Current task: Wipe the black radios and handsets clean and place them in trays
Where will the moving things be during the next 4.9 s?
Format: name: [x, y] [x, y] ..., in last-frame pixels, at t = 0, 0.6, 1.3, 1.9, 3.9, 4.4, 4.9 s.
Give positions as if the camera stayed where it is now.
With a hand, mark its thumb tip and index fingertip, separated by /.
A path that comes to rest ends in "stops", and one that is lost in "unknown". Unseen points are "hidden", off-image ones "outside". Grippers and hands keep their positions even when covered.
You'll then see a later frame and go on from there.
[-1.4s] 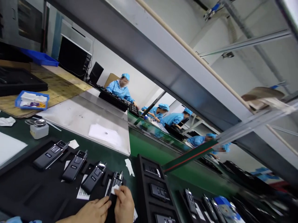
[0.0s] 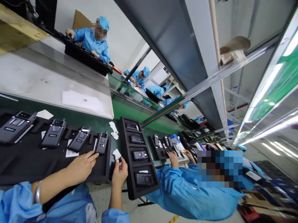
folded white wipe: [116, 155] [108, 150] [78, 151] [89, 149] outside outside hidden
left hand: [90, 165]/[97, 162] [94, 155]/[96, 156] [93, 153]/[93, 157] [93, 158]/[95, 158] [74, 163]/[81, 159] [49, 170]/[55, 153] outside
right hand: [119, 161]/[120, 158] [114, 153]/[112, 152] [97, 154]/[95, 155] [96, 156]/[94, 154] unknown

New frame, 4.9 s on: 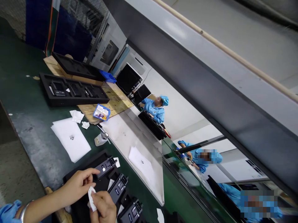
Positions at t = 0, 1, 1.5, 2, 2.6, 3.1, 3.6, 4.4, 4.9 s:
folded white wipe: [92, 198] [105, 136] [122, 154] [128, 211] [129, 218] [115, 193] [106, 170] [105, 174] [105, 175]
black radio handset: [105, 167] [105, 167] [105, 167] [108, 164] [105, 179] [97, 181] [97, 177] [97, 180] [96, 183]
right hand: [94, 200]/[88, 194] [108, 140]/[104, 134] [127, 161]/[121, 151] [129, 222]/[128, 205] outside/[130, 212] [121, 199]/[112, 188] [114, 176]/[106, 170] [112, 180]/[104, 172] [112, 181]/[104, 174]

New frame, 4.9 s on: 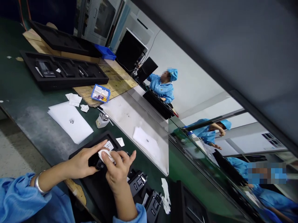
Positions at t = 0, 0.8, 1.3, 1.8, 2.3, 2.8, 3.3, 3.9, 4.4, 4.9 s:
folded white wipe: [105, 155] [139, 184] [141, 187] [128, 186] [127, 182] [130, 183] [129, 185] [144, 184] [152, 205] [158, 207]
black radio handset: [98, 162] [113, 144] [110, 147] stops
black radio handset: [123, 166] [123, 166] [130, 166] [121, 190] [120, 189] [123, 191] [122, 191] [123, 188] [126, 169] [129, 169]
black radio handset: [137, 183] [137, 183] [137, 183] [137, 183] [137, 183] [137, 183] [137, 183] [137, 183] [137, 183] [142, 189]
left hand: [96, 165]/[106, 141] [118, 145]/[122, 129] [132, 165]/[138, 145] [119, 192]/[128, 171] [118, 193]/[127, 170] [120, 194]/[129, 172] [120, 194]/[131, 173] [120, 194]/[130, 172] [129, 173]/[134, 149] [148, 177]/[149, 159]
right hand: [113, 160]/[104, 154] [141, 194]/[139, 181] [142, 195]/[142, 184] [136, 191]/[127, 185] [134, 186]/[125, 182] [134, 187]/[126, 184] [136, 187]/[128, 184] [150, 189]/[141, 181] [156, 212]/[153, 200] [160, 217]/[159, 205]

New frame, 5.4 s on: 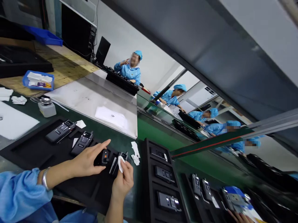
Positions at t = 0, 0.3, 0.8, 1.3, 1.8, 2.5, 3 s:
folded white wipe: [121, 164] [113, 167] [101, 164] [102, 158] [102, 157] [112, 153] [120, 165]
black radio handset: [104, 157] [97, 165] stops
left hand: [103, 163]/[109, 139] [94, 173]/[99, 146] [95, 172]/[100, 144] stops
right hand: [121, 166]/[121, 160] [115, 170]/[111, 164] [108, 163]/[99, 161] [107, 162]/[98, 160] [108, 161]/[99, 158] [119, 156]/[109, 151] [124, 172]/[119, 162]

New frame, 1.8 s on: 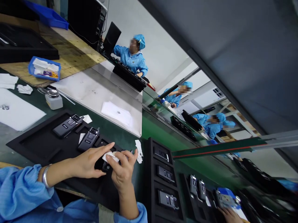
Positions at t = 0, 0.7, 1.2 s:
folded white wipe: [110, 157] [120, 153] [126, 165]
right hand: [117, 161]/[108, 159] [127, 157]/[117, 152] [130, 171]/[126, 162]

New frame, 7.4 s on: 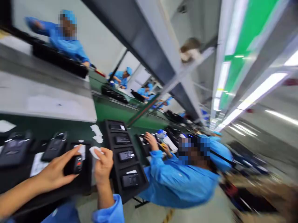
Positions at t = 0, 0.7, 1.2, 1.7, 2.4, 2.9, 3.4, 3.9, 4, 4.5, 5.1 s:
folded white wipe: [95, 152] [97, 163] hidden hidden outside outside outside outside outside outside outside
black radio handset: [76, 164] [78, 165] [83, 152] stops
left hand: [75, 167]/[79, 147] [74, 170]/[77, 144] [86, 146]/[84, 130] [52, 165]/[58, 163] outside outside outside outside outside outside outside
right hand: [98, 156]/[92, 150] [96, 165]/[94, 161] unknown

